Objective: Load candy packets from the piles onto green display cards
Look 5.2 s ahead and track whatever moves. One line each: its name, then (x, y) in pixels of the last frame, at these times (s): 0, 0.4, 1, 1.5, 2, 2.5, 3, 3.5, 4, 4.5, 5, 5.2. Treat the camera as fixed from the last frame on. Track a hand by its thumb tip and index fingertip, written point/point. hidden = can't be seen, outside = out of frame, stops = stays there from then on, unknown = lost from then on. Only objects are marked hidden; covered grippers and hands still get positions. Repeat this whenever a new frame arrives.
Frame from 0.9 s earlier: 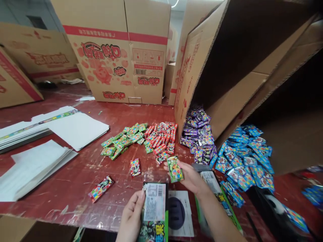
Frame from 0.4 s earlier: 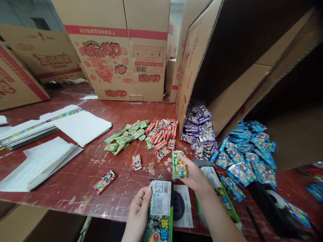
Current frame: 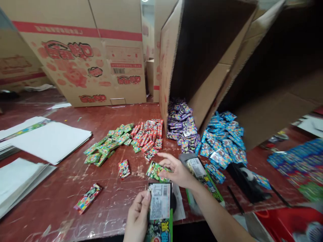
green and black display card pouch: (159, 216) (164, 235) outside outside outside (147, 236) (150, 237) (149, 239) (152, 239) (143, 205) (156, 233) (157, 237)
green candy packet: (158, 173) (164, 192) hidden hidden hidden hidden hidden hidden hidden hidden hidden hidden
left hand: (152, 194)/(154, 196) (155, 206)/(157, 200) (150, 225)/(146, 211) (145, 218)/(145, 208) (142, 208)/(143, 205) (146, 200)/(145, 200) (150, 196)/(149, 198) (153, 200)/(149, 197) (155, 205)/(149, 196) (128, 201)/(130, 189) (151, 217)/(146, 206) (149, 212)/(149, 210)
right hand: (159, 175)/(157, 159) (167, 191)/(162, 187) (155, 219)/(150, 213) (161, 211)/(160, 200) (155, 205)/(153, 203) (169, 179)/(166, 179) (166, 176)/(167, 178) (160, 180)/(164, 169) (152, 196)/(151, 188) (165, 210)/(170, 180) (164, 203)/(169, 178) (166, 208)/(169, 190)

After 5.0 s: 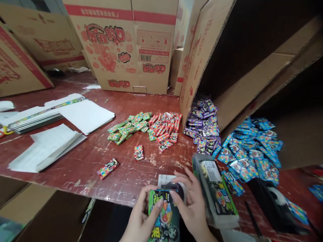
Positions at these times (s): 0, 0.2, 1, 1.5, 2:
left hand: (162, 202)/(157, 191) (160, 197)/(160, 195) (167, 192)/(169, 191) (170, 193)/(169, 193) (170, 193)/(171, 199)
right hand: (175, 193)/(184, 172) (176, 199)/(181, 183) (181, 196)/(186, 177) (179, 189)/(182, 172) (180, 194)/(183, 175)

